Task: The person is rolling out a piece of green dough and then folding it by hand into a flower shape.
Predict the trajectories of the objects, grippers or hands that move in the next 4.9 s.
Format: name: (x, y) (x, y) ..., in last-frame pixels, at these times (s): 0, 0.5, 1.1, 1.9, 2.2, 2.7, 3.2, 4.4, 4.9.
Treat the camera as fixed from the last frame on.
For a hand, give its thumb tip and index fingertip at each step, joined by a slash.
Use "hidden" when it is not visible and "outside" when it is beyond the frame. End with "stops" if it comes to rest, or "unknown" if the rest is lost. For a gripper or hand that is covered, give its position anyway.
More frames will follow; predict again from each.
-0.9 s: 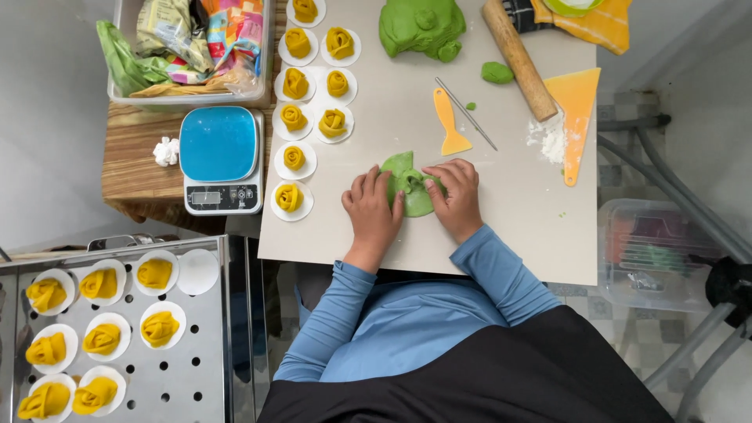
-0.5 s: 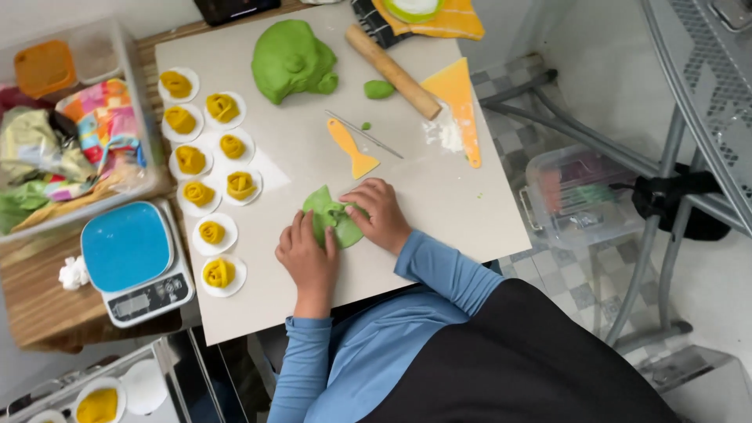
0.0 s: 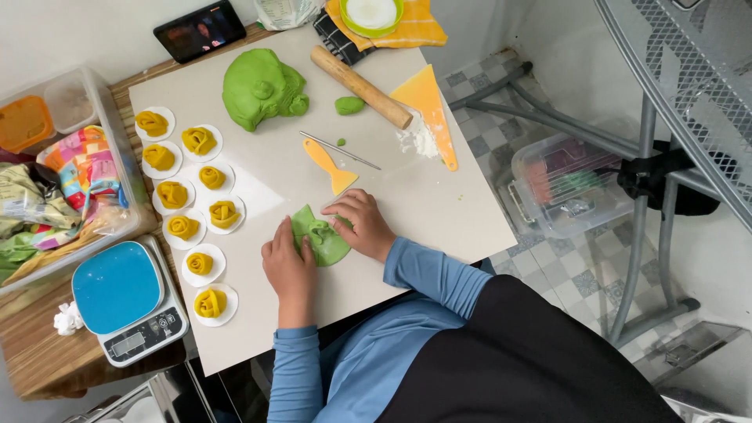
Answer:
flat piece of green dough: (320, 234) (316, 235) (318, 237) (319, 241) (315, 246) (309, 245) stops
left hand: (303, 241)/(287, 221) (294, 227)/(285, 210) (297, 223)/(291, 217) (268, 231)/(271, 217) (258, 235)/(266, 222) (262, 233)/(265, 221) (267, 235)/(269, 223) (330, 270)/(320, 248) (325, 263)/(321, 263)
right hand: (331, 219)/(322, 214) (327, 220)/(318, 216) (327, 219)/(318, 215) (324, 192)/(317, 188) (302, 213)/(307, 211) (310, 215)/(310, 209) (325, 274)/(327, 259) (323, 260)/(330, 253) (329, 264)/(331, 254)

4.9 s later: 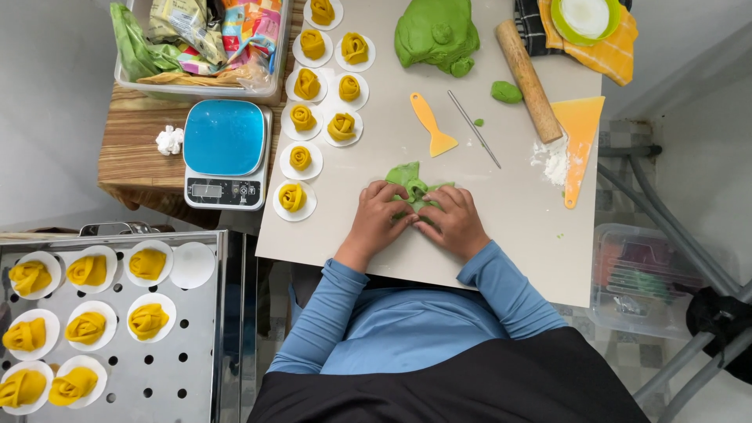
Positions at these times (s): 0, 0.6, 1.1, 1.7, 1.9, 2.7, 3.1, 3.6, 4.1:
left hand: (412, 217)/(409, 215) (411, 213)/(409, 209) (411, 211)/(412, 205) (413, 215)/(415, 203) (410, 205)/(411, 199) (396, 193)/(403, 186) (400, 189)/(401, 181) (397, 191)/(402, 185) (403, 192)/(404, 187)
right hand: (415, 221)/(421, 213) (418, 219)/(426, 210) (424, 217)/(429, 210) (431, 205)/(431, 202) (425, 211)/(430, 199) (430, 194)/(434, 191) (431, 192)/(435, 189) stops

